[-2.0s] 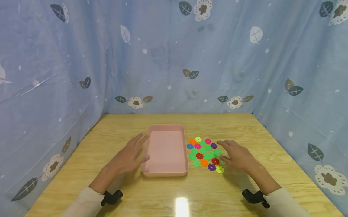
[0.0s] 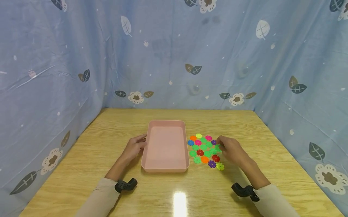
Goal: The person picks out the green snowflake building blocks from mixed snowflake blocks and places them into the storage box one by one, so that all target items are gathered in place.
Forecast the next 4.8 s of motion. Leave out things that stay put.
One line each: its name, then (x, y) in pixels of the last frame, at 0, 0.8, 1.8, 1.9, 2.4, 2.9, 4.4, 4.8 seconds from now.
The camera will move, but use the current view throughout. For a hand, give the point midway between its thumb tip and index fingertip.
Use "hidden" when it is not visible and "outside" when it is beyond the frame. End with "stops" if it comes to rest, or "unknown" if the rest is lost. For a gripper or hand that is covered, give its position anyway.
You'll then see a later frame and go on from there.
green snowflake block: (218, 146) (188, 140) (154, 158) (153, 158) (149, 161) stops
right hand: (220, 146) (189, 140) (156, 156) (154, 158) (150, 160) (150, 158) (187, 145) (194, 146)

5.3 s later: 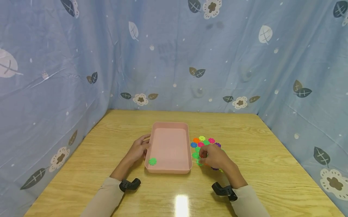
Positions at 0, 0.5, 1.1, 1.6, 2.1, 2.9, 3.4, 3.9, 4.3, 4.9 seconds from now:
green snowflake block: (200, 163) (199, 161) (198, 162) (196, 155) (189, 148) (168, 152) (163, 157) (161, 160) stops
right hand: (201, 161) (201, 164) (201, 163) (198, 156) (190, 148) (169, 152) (163, 157) (161, 160) stops

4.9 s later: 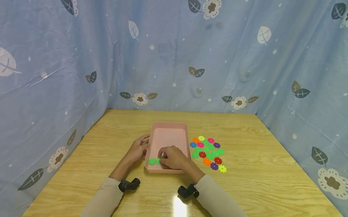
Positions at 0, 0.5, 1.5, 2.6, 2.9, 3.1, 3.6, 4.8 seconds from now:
green snowflake block: (195, 156) (195, 156) hidden (195, 154) (195, 153) (195, 153) (195, 152) (183, 136)
right hand: (160, 161) (159, 157) (183, 144) (194, 155) (194, 156) (194, 156) (194, 155) (182, 136)

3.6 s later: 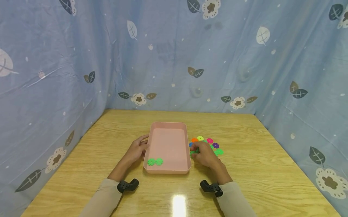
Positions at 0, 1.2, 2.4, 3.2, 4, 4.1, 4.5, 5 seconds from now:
green snowflake block: (194, 152) (182, 136) (168, 160) (165, 161) (165, 161) hidden hidden hidden
right hand: (193, 155) (181, 136) (168, 159) (168, 161) (162, 161) (161, 162) (158, 167) (158, 166)

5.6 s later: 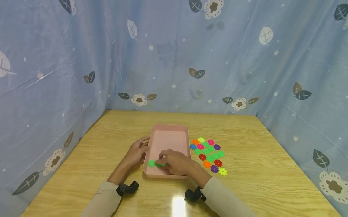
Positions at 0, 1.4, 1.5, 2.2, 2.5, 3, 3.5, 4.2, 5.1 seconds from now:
right hand: (160, 167) (156, 170) (155, 171) (171, 144) (181, 146) (193, 145) (198, 147) (197, 153) (197, 150)

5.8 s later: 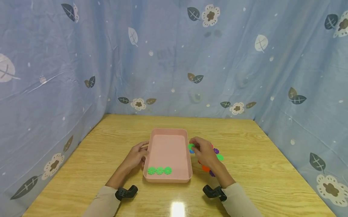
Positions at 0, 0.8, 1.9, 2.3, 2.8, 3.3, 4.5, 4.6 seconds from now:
green snowflake block: (191, 146) (179, 158) (176, 170) stops
right hand: (192, 146) (180, 158) (177, 168) (177, 169) (176, 170) (176, 167) (197, 151) (199, 151)

